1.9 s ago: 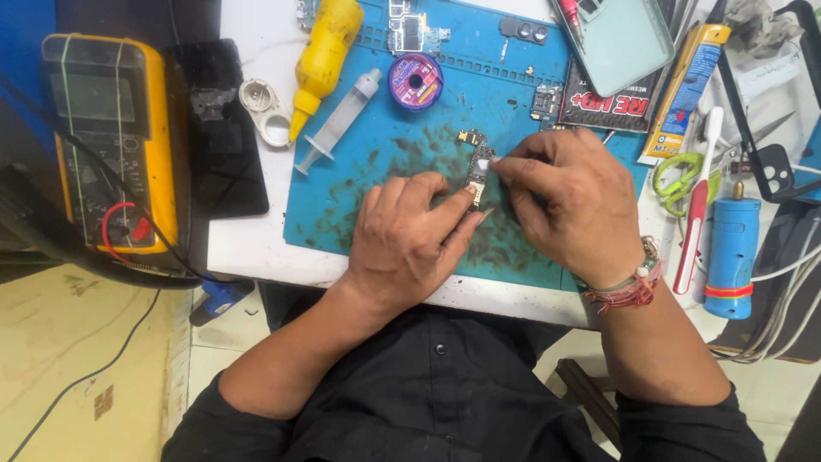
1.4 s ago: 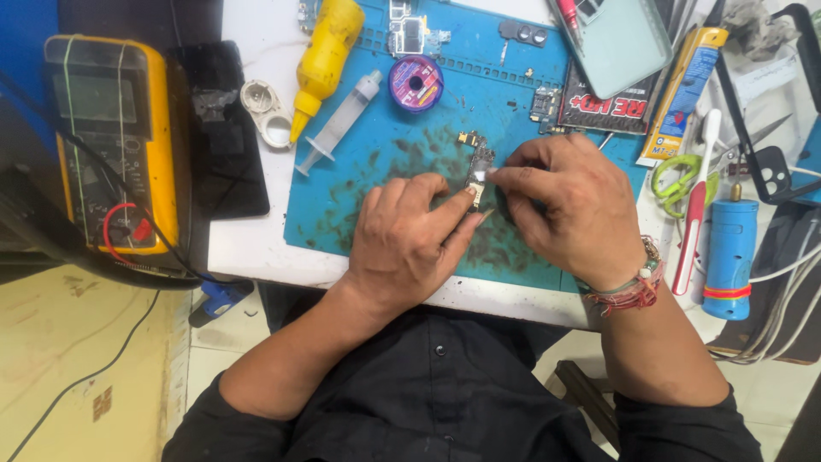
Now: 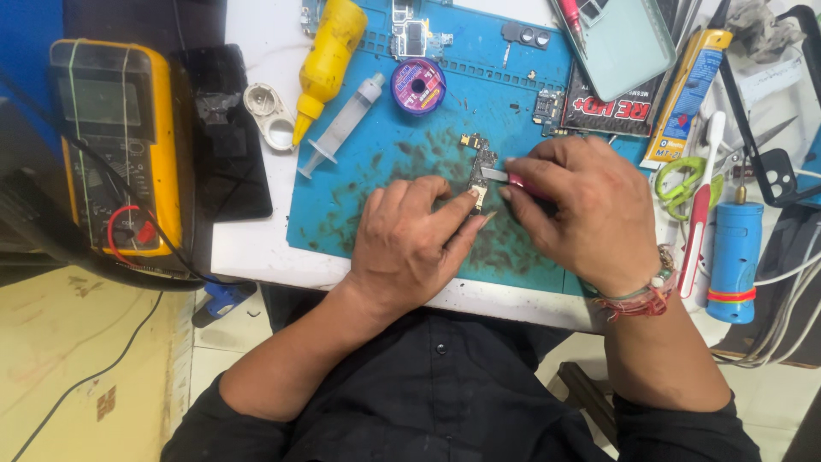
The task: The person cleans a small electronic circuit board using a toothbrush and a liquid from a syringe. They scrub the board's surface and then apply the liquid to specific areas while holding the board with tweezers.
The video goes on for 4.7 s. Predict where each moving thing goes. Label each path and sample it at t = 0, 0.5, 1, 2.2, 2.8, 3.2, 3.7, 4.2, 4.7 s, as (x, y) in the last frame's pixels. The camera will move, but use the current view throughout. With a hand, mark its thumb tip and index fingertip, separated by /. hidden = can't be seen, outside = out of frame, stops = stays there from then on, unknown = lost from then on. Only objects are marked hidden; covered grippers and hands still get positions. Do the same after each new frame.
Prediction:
clear plastic syringe: (343, 124) (343, 124) (352, 120) (415, 202) (415, 202) (414, 202) (414, 203) (408, 186) (371, 152)
pink-handled metal blade tool: (508, 178) (534, 160) (525, 157) (505, 186) (500, 183) (499, 183) (498, 183) (523, 179) (517, 172)
yellow squeeze bottle: (327, 62) (327, 62) (319, 43) (317, 52) stops
left hand: (478, 224)/(474, 191) (434, 188)/(418, 147) (356, 144)/(337, 113) (426, 200)/(425, 178) (424, 197)/(424, 180) (422, 197)/(423, 183) (417, 196)/(421, 183) (416, 182)/(411, 159) (475, 223)/(471, 189)
right hand: (510, 190)/(512, 164) (526, 165)/(540, 155) (518, 169)/(524, 149) (500, 195)/(503, 174) (497, 196)/(499, 173) (497, 196)/(496, 172) (497, 197)/(496, 173) (514, 195)/(517, 169) (527, 184)/(521, 171)

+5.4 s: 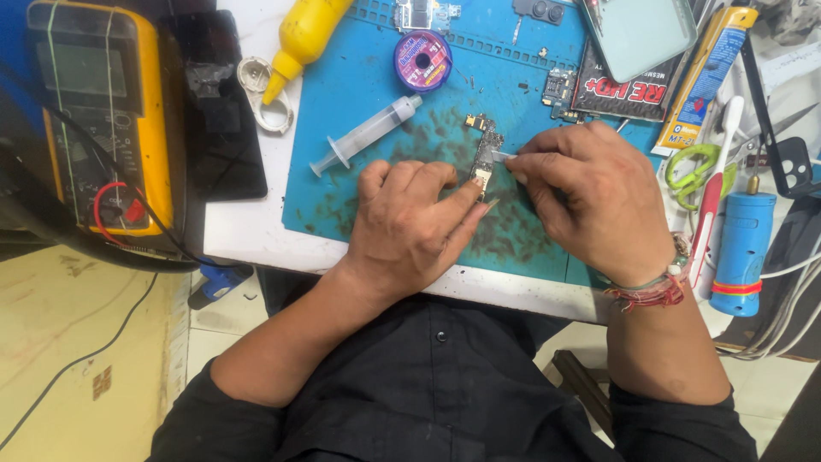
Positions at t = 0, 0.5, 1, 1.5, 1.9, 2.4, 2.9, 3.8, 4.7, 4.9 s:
pink-handled metal blade tool: (512, 159) (508, 168) (506, 172) (504, 169) (503, 158) (501, 157) (503, 165) (503, 165) (499, 166) (497, 168)

